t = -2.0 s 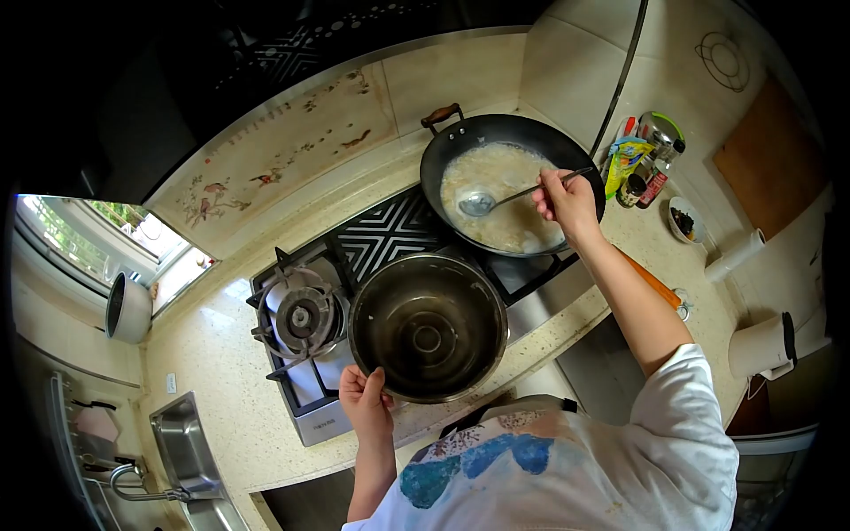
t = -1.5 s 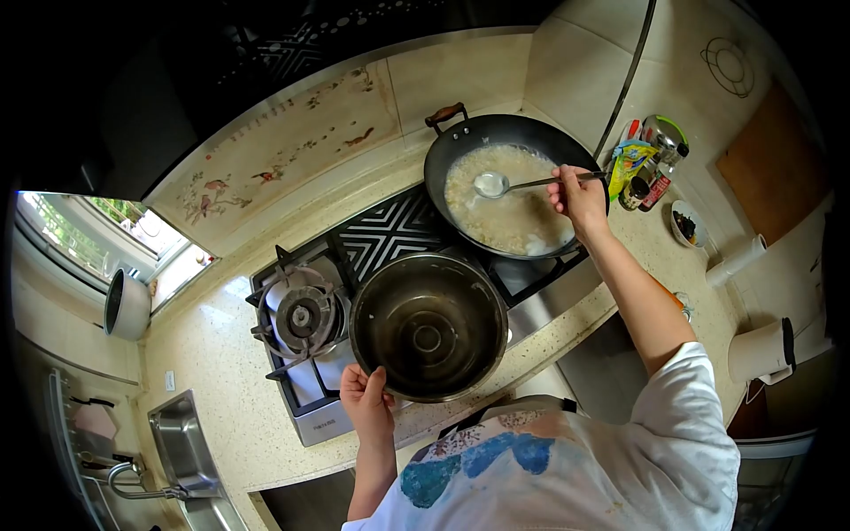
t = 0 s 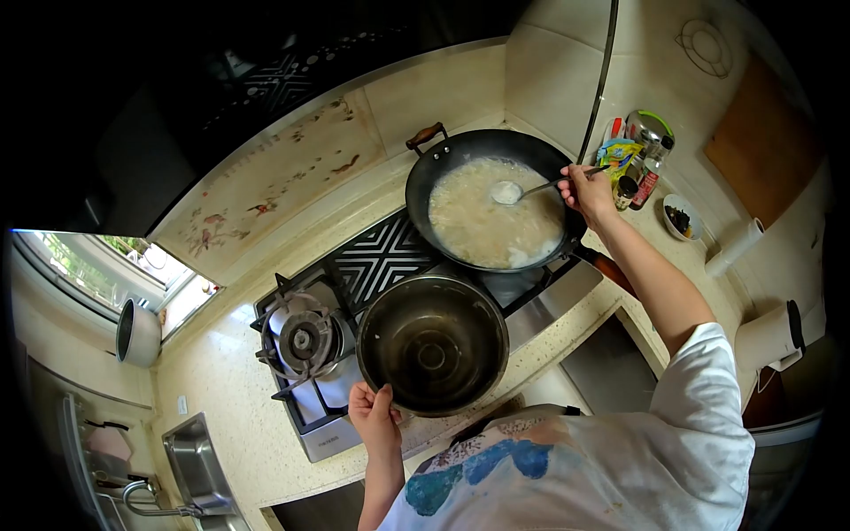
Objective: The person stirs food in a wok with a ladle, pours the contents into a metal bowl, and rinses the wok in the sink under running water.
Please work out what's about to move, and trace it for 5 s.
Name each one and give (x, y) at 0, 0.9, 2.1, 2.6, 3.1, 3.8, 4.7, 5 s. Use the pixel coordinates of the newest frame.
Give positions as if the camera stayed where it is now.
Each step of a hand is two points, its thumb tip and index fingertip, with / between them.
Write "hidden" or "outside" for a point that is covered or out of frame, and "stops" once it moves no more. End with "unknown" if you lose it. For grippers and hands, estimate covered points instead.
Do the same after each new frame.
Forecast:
stainless steel bowl: (433, 345) (432, 349) (437, 338) (441, 334) (448, 334) (434, 363) outside outside
long metal ladle: (543, 187) (546, 188) (564, 230) (540, 224) (540, 208) (493, 245) outside outside
left hand: (386, 385)/(377, 396) (386, 390)/(376, 400) (390, 377)/(380, 387) (394, 376)/(386, 386) (405, 380)/(396, 389) (405, 417)/(399, 429) outside outside
right hand: (572, 164)/(564, 173) (585, 167)/(575, 173) (602, 196)/(596, 208) (576, 190)/(571, 203) (576, 173)/(570, 186) (528, 172)/(528, 191) outside outside

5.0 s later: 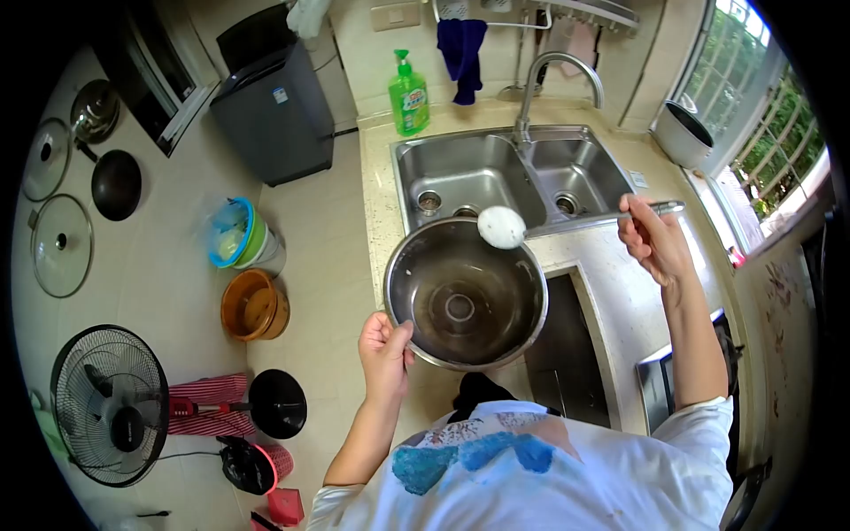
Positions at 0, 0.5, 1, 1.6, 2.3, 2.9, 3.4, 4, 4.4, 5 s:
stainless steel bowl: (465, 295) (409, 221) (403, 202) (400, 195) (549, 307) (606, 521) (695, 506) (708, 489) (706, 491) (705, 499)
long metal ladle: (575, 223) (514, 167) (483, 191) (499, 191) (594, 333) outside outside hidden hidden hidden
left hand: (410, 322)/(395, 332) (366, 255)/(356, 265) (357, 224)/(346, 228) (349, 205)/(333, 209) (496, 272)/(486, 265) (594, 489)/(593, 487) (693, 478)/(693, 475) (707, 467)/(706, 465) (702, 479)/(700, 478) (702, 487)/(700, 486)
right hand: (634, 198)/(626, 210) (538, 155)/(533, 163) (489, 200)/(485, 198) (525, 195)/(517, 197) (621, 371)/(599, 363) outside unknown

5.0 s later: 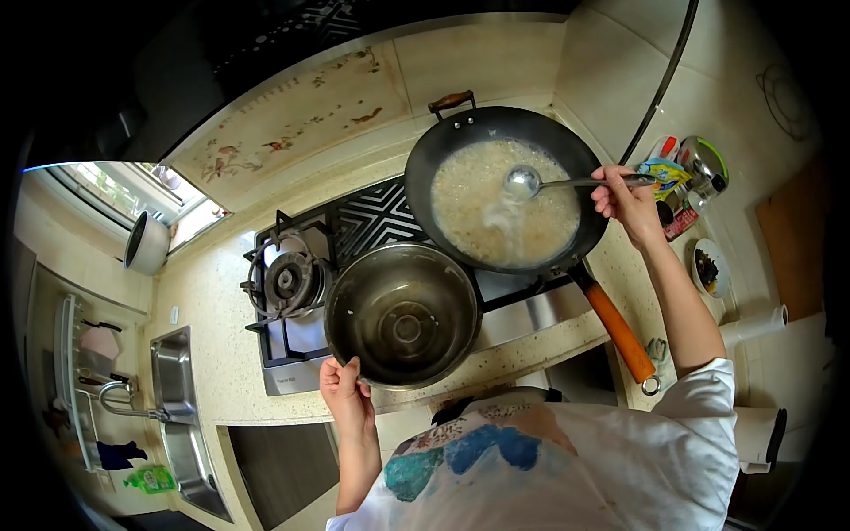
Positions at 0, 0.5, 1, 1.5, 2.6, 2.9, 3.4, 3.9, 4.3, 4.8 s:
stainless steel bowl: (402, 316) (403, 318) (404, 319) (400, 322) (396, 324) (398, 321) (401, 320) (410, 322) (405, 330) (271, 462)
long metal ladle: (571, 183) (578, 219) (560, 243) (553, 230) (532, 205) (538, 218) (548, 234) (559, 215) (539, 194) (247, 421)
left hand: (354, 358)/(345, 370) (354, 359)/(344, 371) (351, 361)/(345, 370) (350, 362)/(340, 375) (348, 365)/(338, 379) (350, 362)/(339, 375) (353, 361)/(343, 373) (363, 368)/(355, 381) (362, 379)/(354, 391) (262, 489)/(261, 498)
right hand: (611, 168)/(597, 176) (626, 200)/(612, 212) (611, 213)/(600, 227) (604, 201)/(594, 215) (581, 181)/(571, 191) (589, 191)/(578, 203) (596, 208)/(587, 219) (608, 184)/(597, 196) (593, 148)/(582, 165) (224, 391)/(242, 399)

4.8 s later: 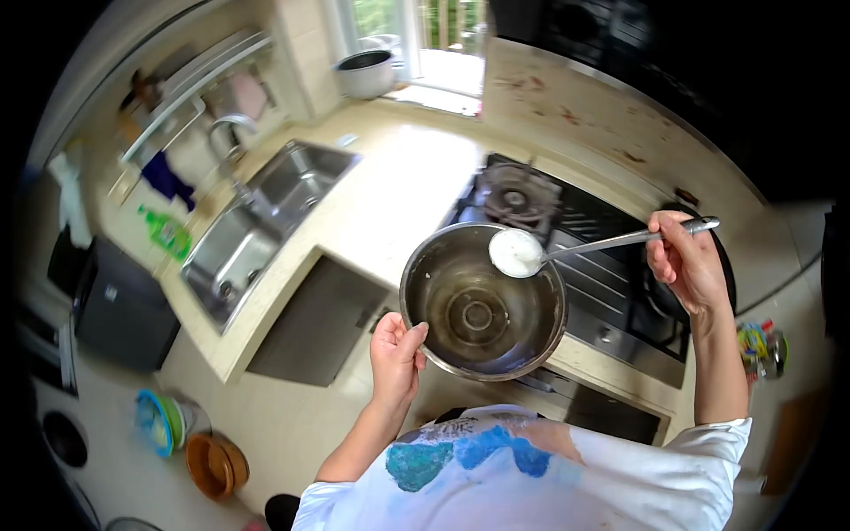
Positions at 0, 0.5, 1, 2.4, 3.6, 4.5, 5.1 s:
stainless steel bowl: (482, 303) (239, 325) (180, 322) (181, 301) (342, 323) (194, 258) (203, 248)
long metal ladle: (598, 246) (319, 212) (251, 223) (256, 233) (412, 347) (291, 254) (281, 259)
left hand: (423, 323)/(409, 330) (221, 366)/(216, 378) (170, 360)/(169, 369) (166, 328)/(164, 333) (290, 332)/(278, 334) (182, 274)/(178, 277) (199, 263)/(197, 266)
right hand: (666, 215)/(654, 229) (273, 175)/(275, 189) (226, 196)/(228, 204) (221, 226)/(217, 232) (415, 389)/(404, 388) (265, 242)/(259, 245) (249, 239)/(244, 245)

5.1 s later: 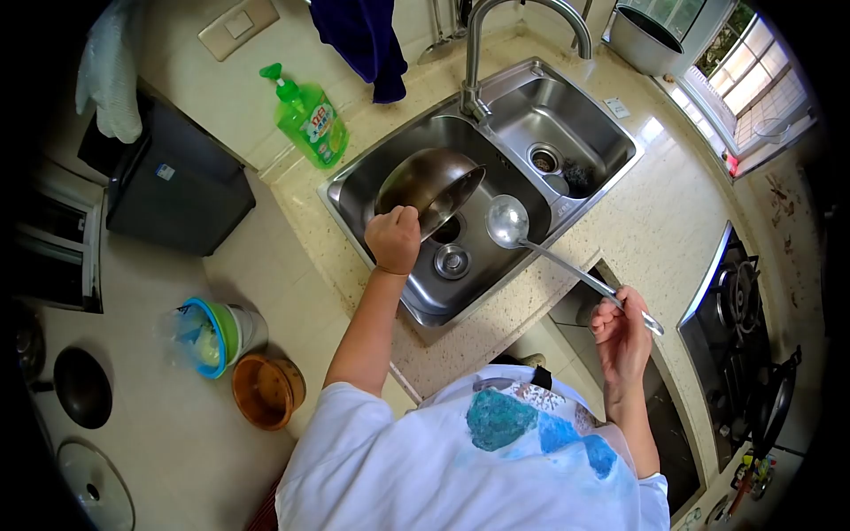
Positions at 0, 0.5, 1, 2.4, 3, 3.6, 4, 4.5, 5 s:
stainless steel bowl: (429, 191) (433, 185) (427, 188) (672, 264) (669, 262) (719, 277) (764, 349) (768, 382) (761, 396)
long metal ladle: (568, 267) (563, 275) (547, 274) (688, 297) (688, 297) (695, 284) (739, 343) (767, 391) (787, 442)
left hand: (411, 213)/(409, 221) (413, 212)/(411, 224) (374, 206)/(366, 223) (649, 266)/(643, 266) (652, 268)/(649, 260) (707, 279)/(705, 266) (757, 341)/(758, 338) (763, 378)/(764, 376) (757, 393)/(758, 393)
right hand: (638, 296)/(621, 295) (628, 297)/(611, 296) (619, 296)/(603, 294) (713, 394)/(730, 377) (726, 436)/(734, 428) (741, 420)/(736, 430) (769, 399)/(779, 383) (786, 405)/(783, 404) unknown

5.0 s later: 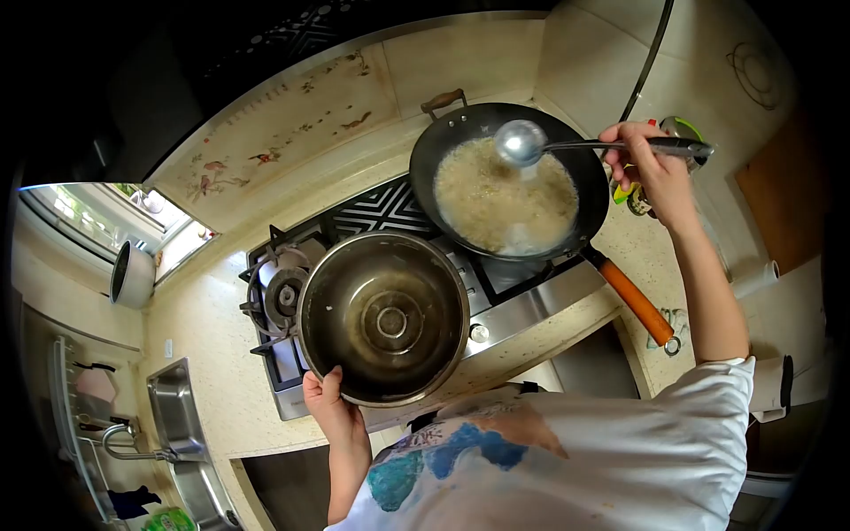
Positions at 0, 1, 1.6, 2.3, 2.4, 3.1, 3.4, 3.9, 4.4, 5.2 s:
stainless steel bowl: (382, 319) (430, 324) (434, 327) (439, 327) (441, 327) (444, 331) (446, 332) (446, 333) (443, 334) (439, 337)
long metal ladle: (591, 145) hidden (574, 164) (575, 195) (573, 200) (571, 226) (552, 229) (547, 198) (530, 203) (509, 202)
left hand: (337, 368)/(329, 374) (379, 365)/(370, 374) (382, 367)/(372, 378) stops

